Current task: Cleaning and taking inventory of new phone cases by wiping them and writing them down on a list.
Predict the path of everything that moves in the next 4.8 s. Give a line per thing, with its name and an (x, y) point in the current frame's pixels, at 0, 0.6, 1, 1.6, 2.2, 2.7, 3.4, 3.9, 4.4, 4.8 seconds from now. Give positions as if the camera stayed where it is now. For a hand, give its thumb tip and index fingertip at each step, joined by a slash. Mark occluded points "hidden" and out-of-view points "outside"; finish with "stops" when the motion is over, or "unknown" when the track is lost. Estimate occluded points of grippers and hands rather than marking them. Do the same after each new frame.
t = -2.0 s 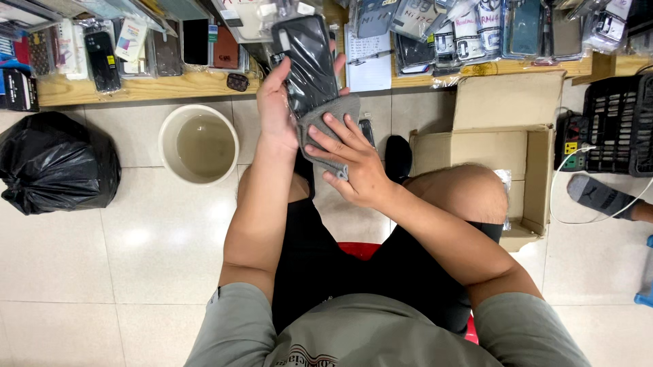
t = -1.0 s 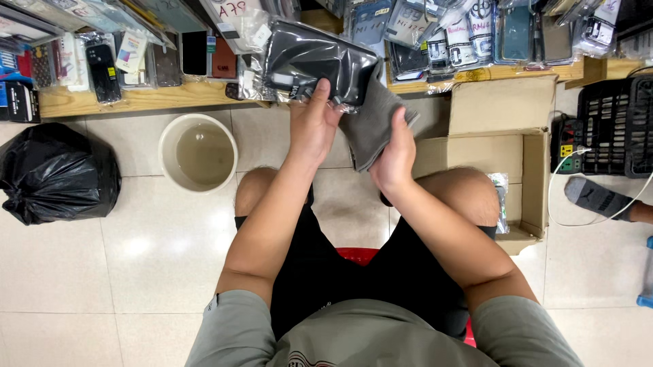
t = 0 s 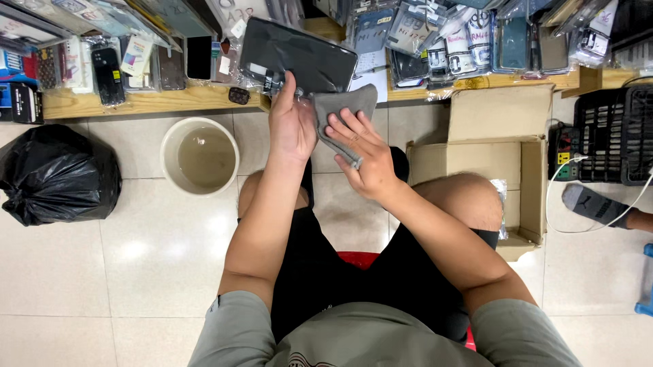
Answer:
black phone case in clear plastic bag: (297, 59) (338, 80) (336, 80) (333, 82) (353, 130) (349, 131) (353, 136) (351, 155) (356, 155) (351, 162)
gray cleaning cloth: (345, 120) (411, 98) (366, 109) (360, 123) (365, 93) (361, 101) (400, 94) (366, 114) (390, 125) (364, 117)
left hand: (286, 73)/(297, 61) (343, 105)/(336, 78) (358, 130)/(362, 93) (316, 75)/(326, 74) (357, 120)/(370, 93) (359, 111)/(368, 98) (351, 117)/(354, 75) (360, 129)/(373, 102) (366, 137)/(382, 116) (363, 139)/(375, 114)
right hand: (335, 153)/(327, 130) (417, 115)/(403, 73) (341, 160)/(327, 117) (354, 155)/(336, 137) (362, 133)/(353, 91) (347, 147)/(339, 106) (405, 117)/(389, 80) (344, 160)/(329, 114) (417, 126)/(417, 119) (341, 146)/(332, 109)

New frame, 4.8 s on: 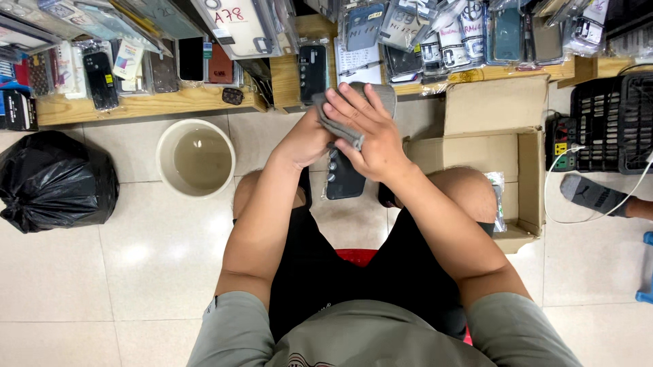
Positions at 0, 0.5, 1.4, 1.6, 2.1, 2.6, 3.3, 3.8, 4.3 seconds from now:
black phone case in clear plastic bag: (345, 158) (337, 143) (348, 156) (349, 155) (341, 137) (349, 153) (355, 140) (339, 160) (339, 160)
gray cleaning cloth: (355, 112) (374, 100) (352, 102) (349, 100) (390, 99) (348, 99) (390, 94) (417, 77) (424, 67)
left hand: (355, 134)/(367, 109) (337, 119)/(338, 78) (349, 124)/(360, 96) (348, 128)/(358, 101) (337, 120)/(339, 77) (349, 124)/(356, 99) (322, 91)/(347, 67) (329, 82)/(331, 72) (331, 169)/(323, 166)
right hand: (332, 143)/(322, 106) (386, 113)/(369, 89) (338, 146)/(324, 108) (344, 140)/(327, 107) (423, 96)/(397, 91) (351, 127)/(333, 103) (410, 78)/(388, 86) (445, 68)/(439, 72) (465, 43)/(442, 32)

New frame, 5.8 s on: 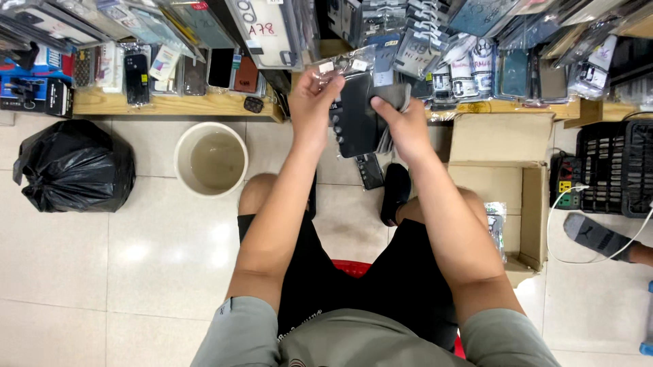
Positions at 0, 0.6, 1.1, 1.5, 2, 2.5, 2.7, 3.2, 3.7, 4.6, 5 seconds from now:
black phone case in clear plastic bag: (353, 112) (355, 166) (358, 153) (359, 157) (344, 134) (342, 121) (334, 101) (310, 102) (358, 154) (357, 149) (332, 103)
gray cleaning cloth: (391, 107) (357, 100) (380, 103) (378, 93) (346, 117) (347, 113) (338, 124) (369, 146) (351, 101) (356, 100) (338, 127)
left hand: (343, 80)/(333, 70) (356, 131)/(366, 91) (352, 138)/(357, 92) (357, 132)/(362, 92) (308, 98)/(325, 88) (305, 80)/(339, 74) (311, 85)/(315, 57) (283, 75)/(284, 65) (351, 125)/(356, 85) (331, 95)/(346, 90) (291, 73)/(310, 59)
right hand: (376, 100)/(375, 99) (337, 150)/(329, 105) (386, 123)/(370, 96) (370, 138)/(360, 95) (327, 150)/(323, 121) (325, 149)/(319, 121) (326, 158)/(315, 139) (387, 122)/(402, 128) (342, 142)/(330, 106) (352, 132)/(340, 103) (328, 160)/(319, 139)

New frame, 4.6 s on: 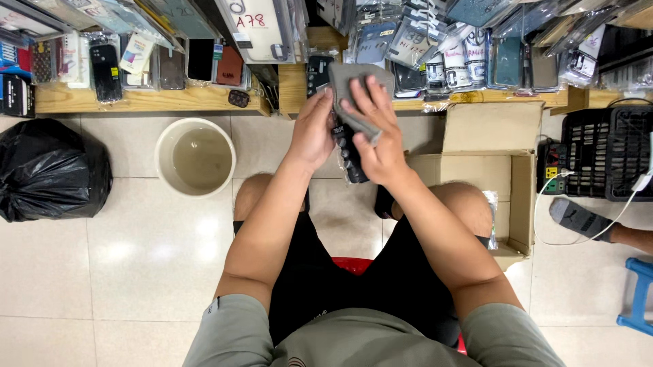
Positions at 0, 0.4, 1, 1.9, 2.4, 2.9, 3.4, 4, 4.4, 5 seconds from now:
black phone case in clear plastic bag: (351, 143) (324, 96) (299, 87) (348, 86) (378, 129) (343, 88) (371, 88) (390, 131) (323, 79) (364, 106)
gray cleaning cloth: (360, 99) (339, 126) (359, 146) (363, 128) (403, 97) (390, 116) (377, 109) (423, 79) (404, 105) (395, 93)
left hand: (330, 92)/(346, 86) (287, 69)/(306, 52) (237, 58)/(247, 29) (327, 102)/(353, 89) (390, 148)/(391, 110) (327, 95)/(336, 75) (335, 104)/(371, 94) (383, 144)/(386, 106) (321, 91)/(303, 58) (365, 118)/(351, 79)
right hand: (356, 133)/(343, 101) (329, 162)/(319, 140) (382, 113)/(383, 139) (327, 176)/(324, 131) (396, 104)/(395, 65) (381, 153)/(378, 103) (346, 150)/(342, 104) (441, 79)/(426, 54) (407, 125)/(404, 88) (393, 102)/(391, 67)

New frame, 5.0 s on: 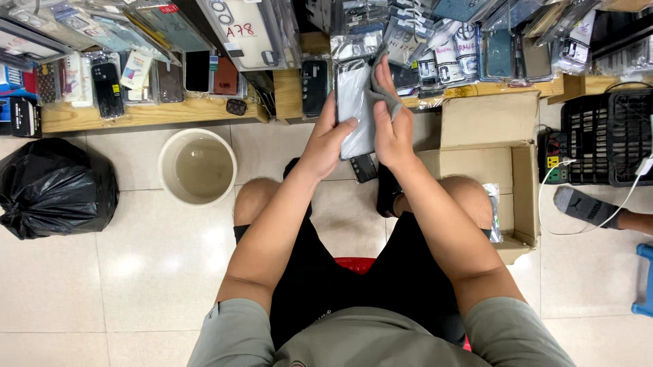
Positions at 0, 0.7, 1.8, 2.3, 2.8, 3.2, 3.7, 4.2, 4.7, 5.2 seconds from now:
black phone case in clear plastic bag: (355, 107) (324, 83) hidden hidden (346, 131) (350, 153) (349, 160) (350, 154) (350, 150) (349, 158)
gray cleaning cloth: (384, 92) (336, 136) (355, 112) (358, 107) (390, 92) (356, 103) (356, 113) (373, 100) (371, 95) (358, 100)
left hand: (357, 118)/(341, 81) (289, 84)/(314, 76) (347, 127)/(353, 110) (347, 125)/(357, 111) (347, 120)/(352, 84) (352, 132)/(361, 102) (350, 143)/(356, 116) (347, 139)/(349, 99) (346, 134)/(351, 87) (349, 148)/(356, 111)
right hand: (382, 100)/(378, 67) (316, 170)/(308, 139) (340, 149)/(330, 114) (341, 137)/(330, 107) (405, 84)/(389, 87) (344, 133)/(331, 106) (340, 148)/(327, 120) (377, 115)/(366, 91) (365, 134)/(354, 92) (349, 125)/(346, 96)

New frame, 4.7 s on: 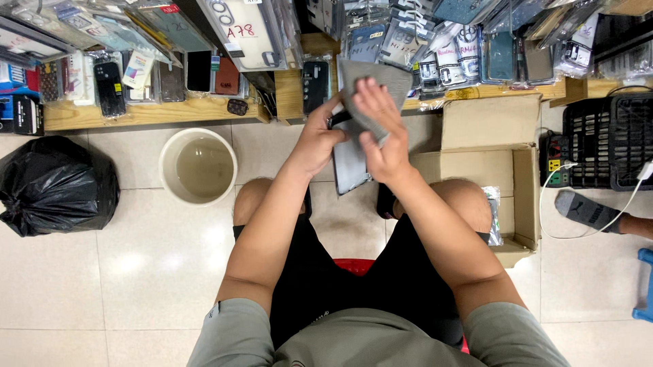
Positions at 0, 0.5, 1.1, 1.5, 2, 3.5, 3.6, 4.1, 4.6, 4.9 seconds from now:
black phone case in clear plastic bag: (350, 151) (349, 159) (346, 143) (355, 152) (348, 146) (342, 111) (329, 100) (320, 96) (347, 111) (342, 109)
gray cleaning cloth: (371, 97) (358, 102) (392, 91) (368, 98) (397, 88) (385, 109) (383, 101) (353, 111) (381, 102) (372, 106)
left hand: (346, 135)/(352, 89) (349, 149)/(356, 112) (338, 134)/(346, 81) (351, 140)/(358, 93) (346, 132)/(350, 86) (347, 106)/(342, 93) (325, 94)/(319, 80) (322, 93)/(320, 79) (344, 108)/(343, 92) (342, 108)/(342, 89)
right hand: (364, 136)/(354, 94) (349, 127)/(346, 97) (399, 97)/(388, 93) (366, 113)/(369, 83) (399, 89)/(388, 77) (368, 101)/(370, 98) (391, 94)/(383, 91) (346, 127)/(346, 100) (382, 98)/(379, 72) (368, 115)/(366, 87)

